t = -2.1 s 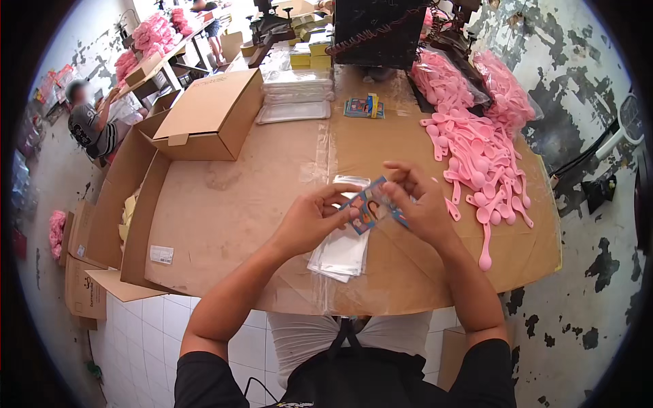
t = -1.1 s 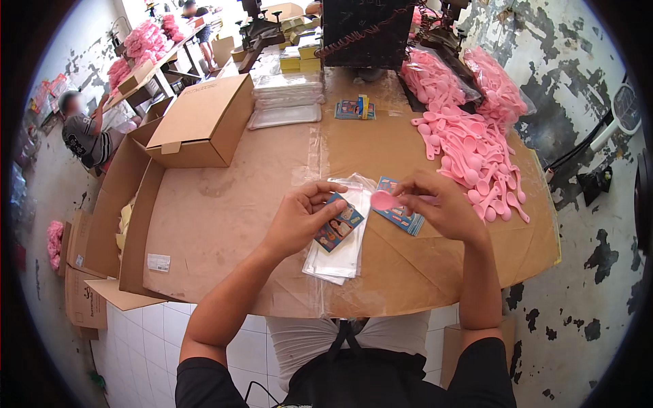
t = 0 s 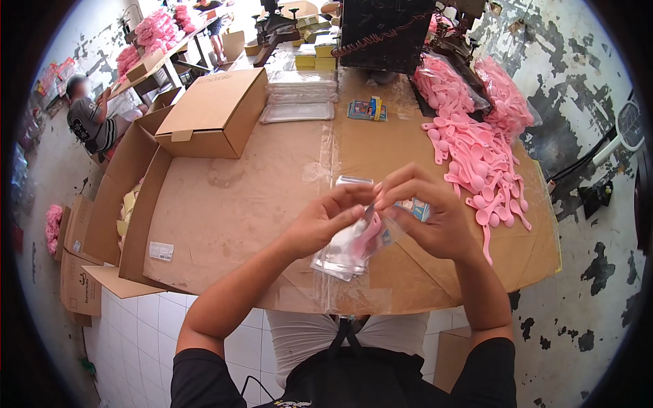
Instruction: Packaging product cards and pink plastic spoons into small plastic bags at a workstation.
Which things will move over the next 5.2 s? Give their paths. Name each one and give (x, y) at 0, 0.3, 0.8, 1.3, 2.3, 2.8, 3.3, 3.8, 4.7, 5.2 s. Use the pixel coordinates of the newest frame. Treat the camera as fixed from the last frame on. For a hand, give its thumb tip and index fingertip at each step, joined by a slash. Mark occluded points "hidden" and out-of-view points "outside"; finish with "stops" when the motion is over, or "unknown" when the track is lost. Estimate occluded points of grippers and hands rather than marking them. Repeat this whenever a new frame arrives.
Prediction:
blue picture card with yellow back: (365, 233) (381, 228) (367, 232) (355, 236) (354, 221) (364, 224) (367, 225) (364, 228) (248, 201) hidden
clear plastic bag: (359, 238) (379, 218) (358, 232) (349, 240) (353, 223) (363, 225) (367, 225) (364, 229) (250, 203) hidden
pink plastic spoon: (366, 236) (383, 216) (355, 218) (334, 259) (353, 245) (359, 249) (362, 249) (360, 254) (267, 230) hidden
left hand: (363, 212)/(375, 198) (359, 233)/(370, 191) (358, 208)/(368, 195) (356, 209)/(354, 178) (344, 187)/(352, 191) (352, 197)/(357, 192) (347, 205)/(355, 199) (348, 204)/(353, 199) (227, 202)/(231, 200) outside
right hand: (387, 211)/(386, 210) (390, 199)/(391, 189) (376, 191)/(375, 180) (369, 201)/(369, 176) (417, 207)/(416, 186) (382, 200)/(374, 194) (384, 204)/(379, 199) (384, 206)/(375, 201) (379, 215)/(371, 191) (409, 189)/(407, 176)

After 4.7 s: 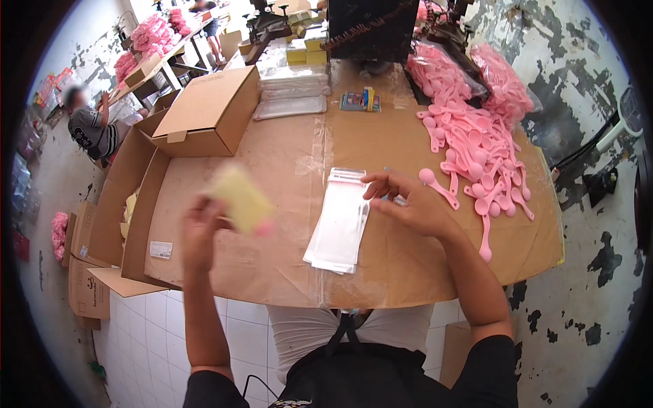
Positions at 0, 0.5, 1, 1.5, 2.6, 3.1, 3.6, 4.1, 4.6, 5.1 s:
blue picture card with yellow back: (391, 206) (391, 206) (388, 195) (394, 186) (372, 190) (360, 189) (347, 211) (337, 206) (341, 219) (331, 235)
clear plastic bag: (340, 221) (340, 221) (340, 221) (341, 223) (344, 226) (348, 218) (347, 220) (343, 209) (348, 223) (350, 232)
pink plastic spoon: (438, 187) (438, 187) (438, 187) (438, 187) (438, 187) (438, 187) (438, 187) (404, 174) (380, 199) (381, 196)
left hand: (220, 200)/(224, 197) outside (403, 348)/(415, 339) (333, 195)/(319, 190) (356, 211)/(353, 167) (358, 207)/(352, 165) (357, 207)/(356, 176) (351, 201)/(349, 173) (358, 213)/(361, 194) (365, 216)/(372, 197)
right hand: (372, 207)/(364, 183) (404, 179)/(402, 166) (408, 188)/(410, 173) (416, 182)/(417, 172) (376, 199)/(370, 182) (374, 195)/(373, 176) (375, 211)/(373, 198) (427, 177)/(422, 169) (402, 193)/(394, 187) (411, 162)/(390, 155)

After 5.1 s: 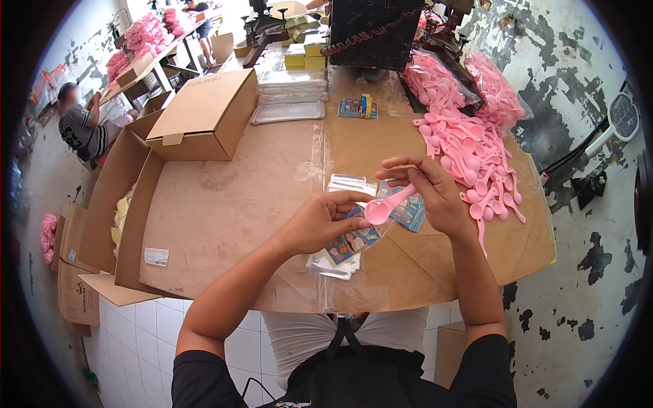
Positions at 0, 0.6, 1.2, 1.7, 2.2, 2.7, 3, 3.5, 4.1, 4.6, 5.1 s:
blue picture card with yellow back: (350, 240) (347, 250) (371, 217) (355, 244) (353, 245) (355, 255) (353, 234) (356, 223) (358, 226) (360, 228) (361, 230)
clear plastic bag: (352, 237) (353, 242) (361, 218) (351, 243) (352, 241) (355, 250) (353, 226) (356, 217) (358, 219) (360, 221) (361, 224)
pink plastic spoon: (392, 202) (354, 241) (360, 210) (361, 224) (357, 221) (364, 228) (352, 208) (351, 197) (354, 200) stops
left hand: (368, 221)/(374, 202) (359, 224)/(381, 205) (367, 214)/(372, 178) (357, 213)/(361, 179) (362, 208)/(369, 176) (364, 218)/(369, 179) (351, 196)/(359, 170) (346, 183)/(358, 179) (347, 191)/(355, 184) (347, 195)/(358, 186) (351, 198)/(357, 189)
right hand: (413, 168)/(394, 161) (382, 216)/(365, 203) (389, 184)/(384, 176) (373, 192)/(372, 173) (439, 177)/(437, 170) (381, 189)/(382, 178) (496, 162)/(497, 162) (393, 195)/(390, 172) (374, 192)/(368, 187) (385, 192)/(375, 188) (382, 197)/(376, 190)

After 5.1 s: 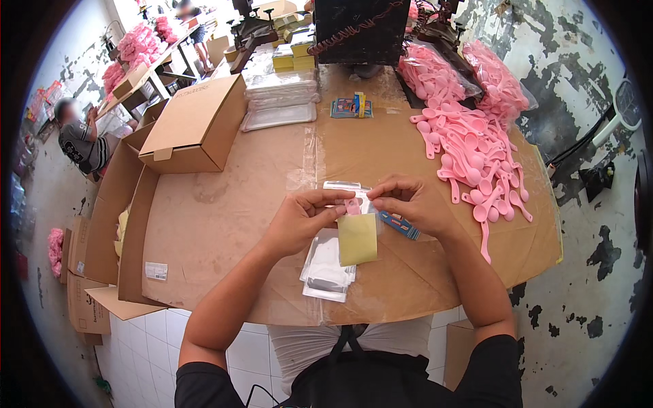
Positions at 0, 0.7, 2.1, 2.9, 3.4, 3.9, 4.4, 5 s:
blue picture card with yellow back: (357, 239) (324, 185) (156, 252) stops
clear plastic bag: (357, 232) (321, 175) (157, 247) stops
pink plastic spoon: (353, 209) (308, 145) (158, 237) stops
blue picture card with yellow back: (399, 222) (399, 222) (399, 222) (379, 199) (366, 219) (333, 242) (332, 233) (338, 246)
clear plastic bag: hidden (335, 242) (289, 165) (339, 227) (349, 233) (337, 234) (335, 224) (344, 235)
pink plastic spoon: hidden hidden hidden hidden hidden hidden (423, 162) (393, 185)
left hand: (344, 207)/(351, 196) (290, 169)/(298, 160) (284, 173)/(293, 164) (343, 204)/(349, 211) (353, 217)/(356, 219) (344, 206)/(348, 203) (339, 199)/(343, 197) (350, 209)/(352, 208)
right hand: (377, 204)/(370, 197) (378, 190)/(375, 172) (361, 206)/(363, 187) (397, 184)/(395, 172) (382, 201)/(376, 188) (369, 212)/(365, 203) (427, 170)/(432, 159) (409, 165)/(409, 150)

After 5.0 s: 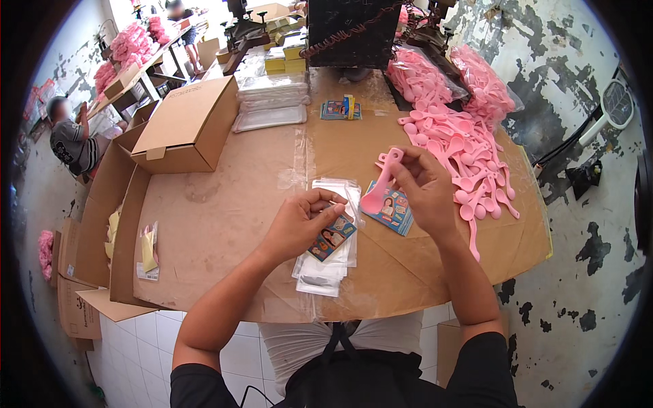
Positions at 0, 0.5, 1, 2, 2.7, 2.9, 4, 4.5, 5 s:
blue picture card with yellow back: (332, 238) (333, 245) (335, 258) (338, 245) (345, 222) (342, 225) (349, 221) (345, 213) (286, 224)
clear plastic bag: (335, 233) (336, 240) (339, 247) (333, 249) (343, 222) (342, 223) (348, 220) (344, 215) (285, 226)
pink plastic spoon: (382, 183) (362, 196) (338, 249) (326, 266) (339, 251) (338, 251) (347, 249) (343, 243) (294, 258)
left hand: (340, 206)/(342, 206) (347, 213)/(351, 210) (339, 209)/(353, 199) (341, 215)/(340, 185) (333, 194)/(335, 171) (332, 194)/(333, 173) (325, 200)/(335, 188) (327, 198)/(334, 184) (260, 222)/(254, 193)
right hand: (397, 163)/(397, 149) (375, 178)/(374, 159) (360, 216)/(354, 206) (351, 193)/(347, 177) (541, 185)/(546, 169) (407, 195)/(402, 169) (369, 195)/(359, 189) (361, 200)/(354, 170) (380, 180)/(379, 147)

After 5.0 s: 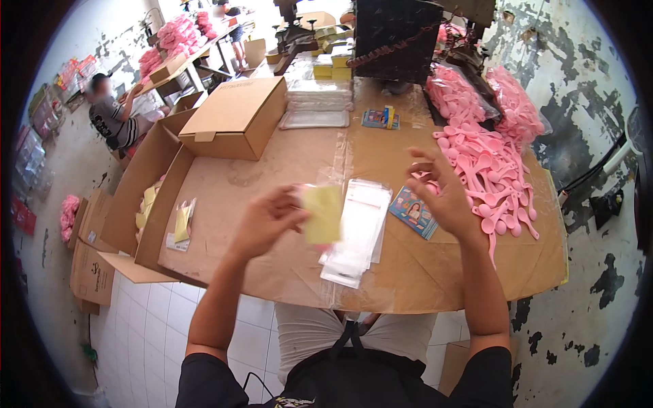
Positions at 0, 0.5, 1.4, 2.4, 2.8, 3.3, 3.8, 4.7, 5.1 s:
blue picture card with yellow back: (321, 214) (185, 213) hidden hidden hidden hidden hidden hidden hidden
clear plastic bag: (320, 216) (189, 211) hidden hidden hidden hidden hidden hidden hidden
blue picture card with yellow back: (414, 211) (414, 211) (414, 211) (410, 186) (405, 179) (414, 173) (392, 190) (364, 219) (363, 220)
clear plastic bag: (359, 227) (359, 227) (359, 227) (353, 205) (356, 200) (359, 211) (370, 216) stops
pink plastic spoon: hidden hidden hidden hidden hidden hidden hidden (423, 183) (400, 170)
left hand: (298, 209)/(296, 183) (185, 206)/(168, 197) (346, 203)/(333, 200) (352, 193)/(351, 188) (352, 185)/(356, 185) (367, 196)/(370, 200) (376, 213)/(380, 206) (373, 204)/(379, 197) (377, 206)/(381, 195)
right hand: (412, 185)/(414, 154) (484, 165)/(482, 143) (502, 199)/(503, 186) (429, 186)/(429, 174) (419, 184)/(417, 171) (426, 180)/(426, 164) (407, 192)/(407, 174) (420, 179)/(419, 169) (403, 162)/(406, 137)

